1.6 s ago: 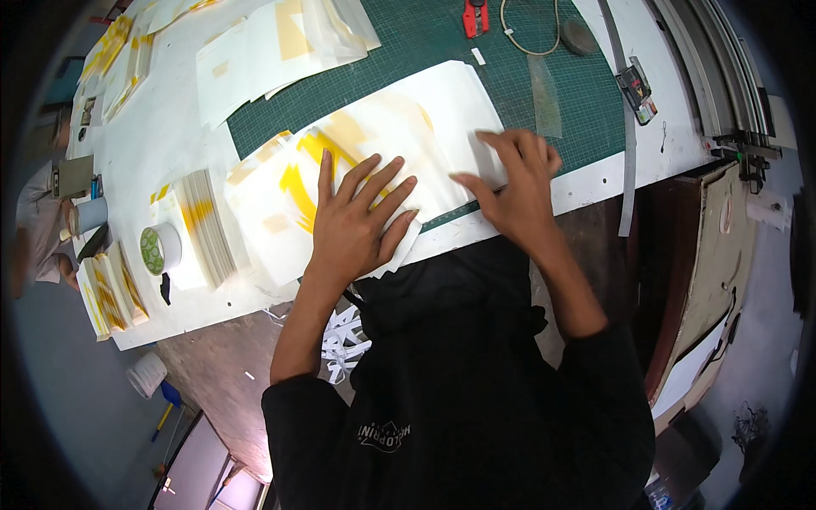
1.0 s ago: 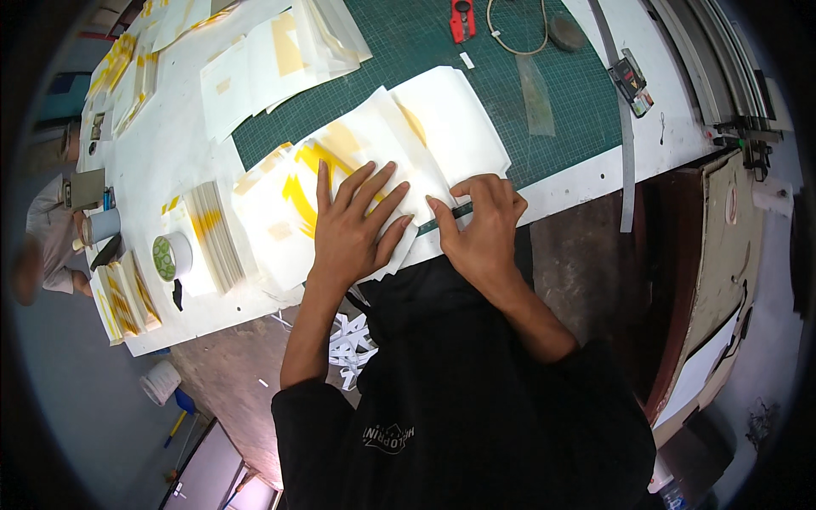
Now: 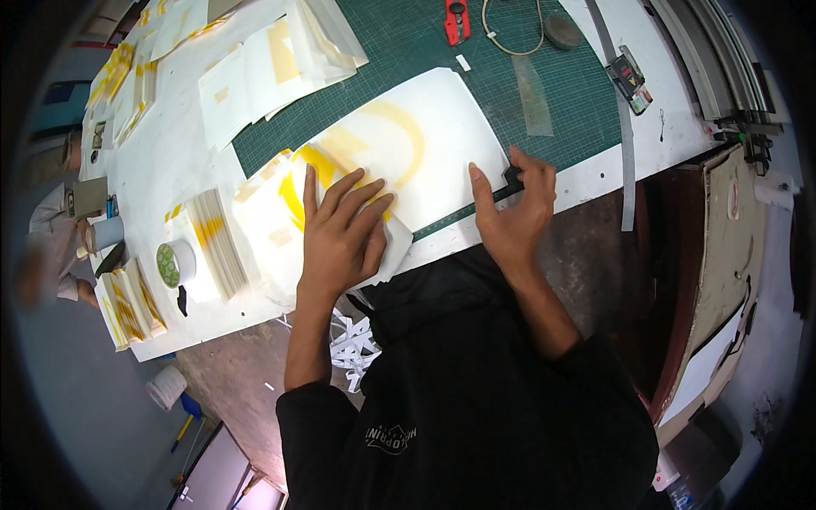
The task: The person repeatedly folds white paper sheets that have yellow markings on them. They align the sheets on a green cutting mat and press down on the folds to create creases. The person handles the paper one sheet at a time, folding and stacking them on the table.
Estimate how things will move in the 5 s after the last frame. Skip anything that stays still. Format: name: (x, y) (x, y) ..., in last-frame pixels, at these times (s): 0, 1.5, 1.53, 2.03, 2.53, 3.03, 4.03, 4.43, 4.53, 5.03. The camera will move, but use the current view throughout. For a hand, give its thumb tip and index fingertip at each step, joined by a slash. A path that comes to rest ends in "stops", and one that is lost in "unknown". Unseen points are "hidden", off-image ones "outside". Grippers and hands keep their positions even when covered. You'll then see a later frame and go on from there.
white sheet with yellow markings: (414, 147) (399, 168) (394, 169) (404, 152) (402, 162) (393, 157) stops
left hand: (376, 222)/(387, 201) (388, 219)/(387, 198) (388, 219)/(385, 196) (393, 220)/(377, 183) (402, 221)/(405, 192) stops
right hand: (471, 177)/(505, 152) (443, 213)/(446, 183) (443, 217)/(441, 187) (452, 211)/(439, 172) (465, 197)/(460, 176) (435, 204)/(449, 182) (447, 209)/(449, 173) (448, 209)/(450, 172) (450, 206)/(451, 171) (446, 201)/(454, 168)

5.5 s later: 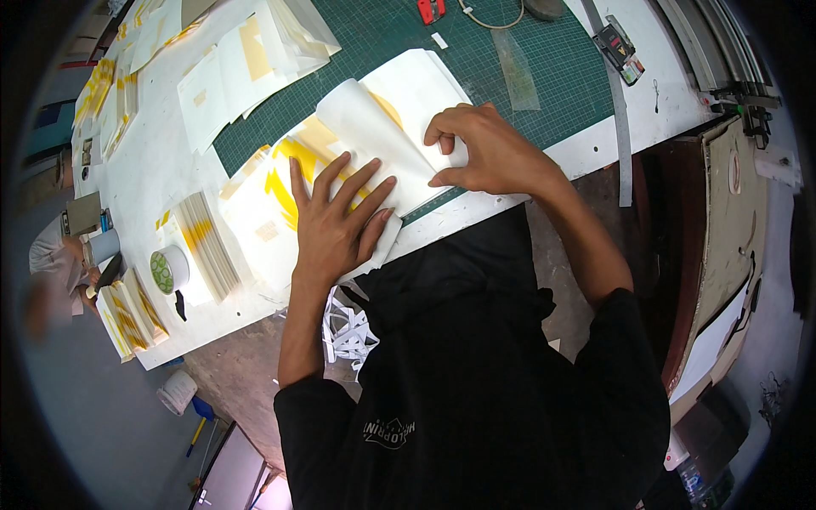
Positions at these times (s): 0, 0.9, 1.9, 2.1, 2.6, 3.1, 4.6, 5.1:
white sheet with yellow markings: (374, 140) (374, 139) (374, 136) (375, 137) (381, 143) (383, 135) (318, 181) (309, 187)
white sheet with yellow markings: (414, 97) (414, 97) (414, 97) (414, 97) (414, 97) (414, 97) (383, 126) (353, 146)
left hand: (385, 210)/(392, 182) (391, 215)/(397, 183) (401, 223)/(405, 194) (401, 222)/(408, 196) (401, 221)/(405, 195) (401, 219)/(405, 193) (366, 212)/(356, 211) (378, 215)/(370, 185)
right hand: (438, 184)/(435, 147) (449, 183)/(436, 145) (449, 185)/(435, 144) (447, 181)/(434, 142) (370, 87)/(373, 48) (445, 184)/(450, 144) (451, 165)/(468, 137) (415, 212)/(417, 169)

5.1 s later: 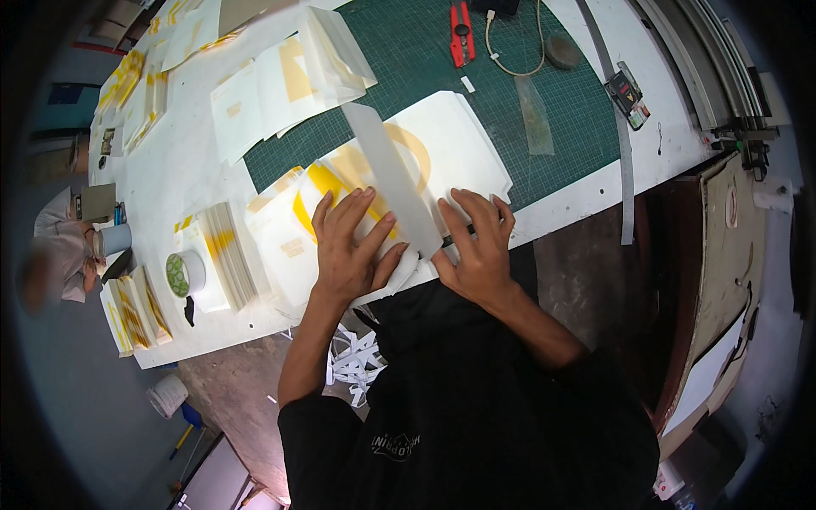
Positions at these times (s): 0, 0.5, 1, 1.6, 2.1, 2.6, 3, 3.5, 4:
left hand: (401, 243)/(398, 215) (415, 248)/(417, 213) (413, 247)/(415, 214) (417, 252)/(418, 216) (417, 251)/(420, 214) (419, 250)/(421, 213) (419, 253)/(424, 219) stops
right hand: (435, 243)/(441, 203) (435, 249)/(439, 215) (449, 217)/(456, 189) (452, 221)/(455, 185) (459, 219)/(456, 187) (464, 220)/(459, 189) (465, 218)/(459, 188) (436, 172)/(438, 140) (421, 146)/(440, 127)

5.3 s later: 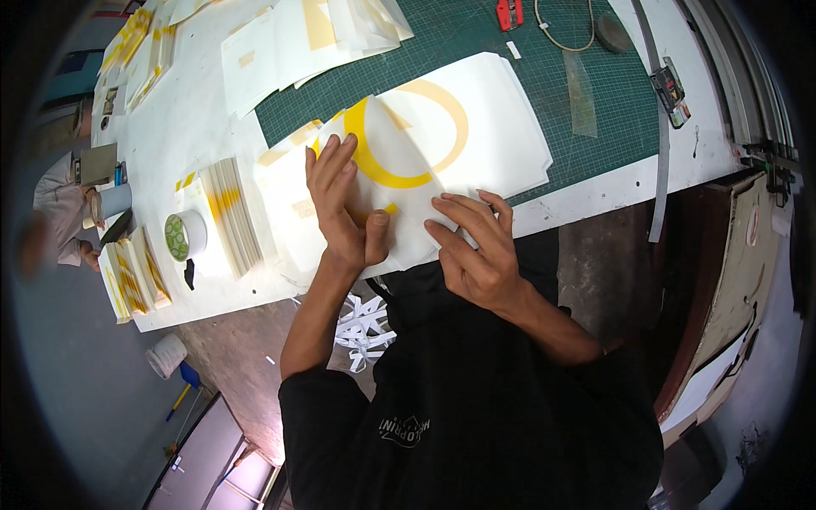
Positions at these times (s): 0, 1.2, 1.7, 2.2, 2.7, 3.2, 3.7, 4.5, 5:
white sheet with yellow markings: (376, 172) (368, 176) (372, 169) (363, 163) (366, 165) (359, 165) stops
white sheet with yellow markings: (465, 130) (455, 131) (462, 131) (455, 131) (438, 133) (440, 136) (435, 136) stops
left hand: (382, 206)/(352, 158) (415, 214)/(404, 199) (424, 209)/(419, 188) (425, 206)/(430, 172) (436, 215)/(443, 181) (438, 227)/(447, 193) (439, 227)/(443, 194) (439, 227)/(446, 197) (439, 229)/(450, 196)
right hand: (444, 242)/(431, 227) (502, 183)/(529, 162) (498, 181)/(519, 162) (489, 198)/(491, 178) (492, 201)/(499, 182) (492, 206)/(506, 189) (462, 237)/(474, 202) (462, 237)/(474, 202) (470, 234)/(485, 201)

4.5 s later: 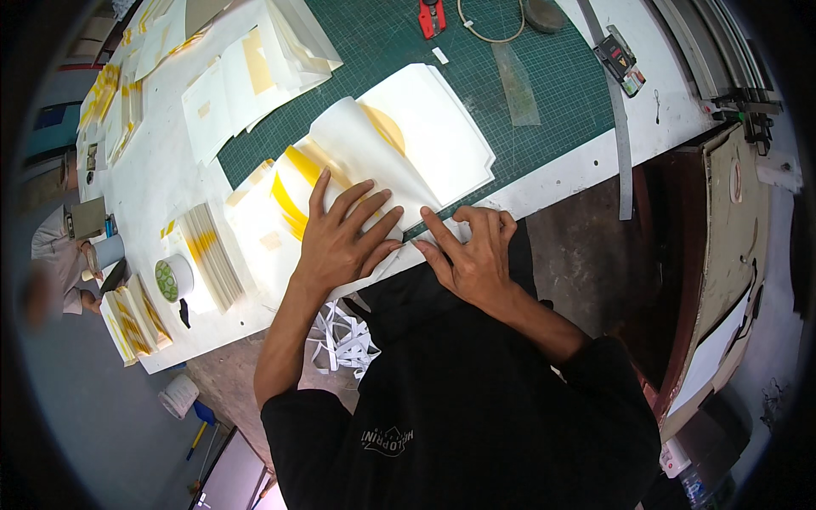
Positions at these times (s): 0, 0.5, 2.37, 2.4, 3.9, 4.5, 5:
right hand: (421, 247)/(425, 212) (428, 243)/(436, 209) (413, 236)/(421, 199) (413, 235)/(421, 198) (433, 243)/(438, 195) (432, 184)/(438, 172) (370, 89)/(390, 79)

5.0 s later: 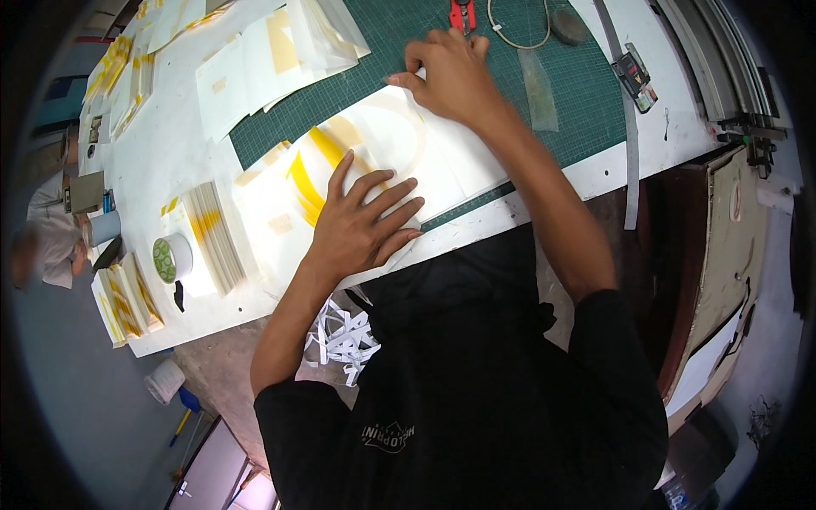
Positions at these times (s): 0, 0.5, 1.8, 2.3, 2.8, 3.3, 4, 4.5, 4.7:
white sheet with yellow markings: (398, 147) (394, 145) (346, 188) (346, 185) (342, 181) (344, 178) (342, 179) (334, 177) (334, 178)
white sheet with yellow markings: (478, 163) (478, 163) (417, 137) (424, 136) (424, 136) (424, 136) (416, 142) (396, 148) (400, 145)
left hand: (414, 232)/(416, 203) (415, 235)/(417, 200) (396, 224)/(389, 203) (394, 224)/(390, 202) (395, 224)/(390, 204) (402, 222)/(391, 201) (399, 222)/(392, 199) (401, 221)/(384, 191) (401, 220)/(387, 189)
right hand: (393, 82)/(413, 74) (442, 199)/(459, 186) (465, 175)/(481, 158) (546, 34)/(561, 23) (545, 37)/(554, 30) (514, 129)/(527, 132) (459, 185)/(468, 164) (443, 214)/(451, 180) (449, 205)/(451, 170)

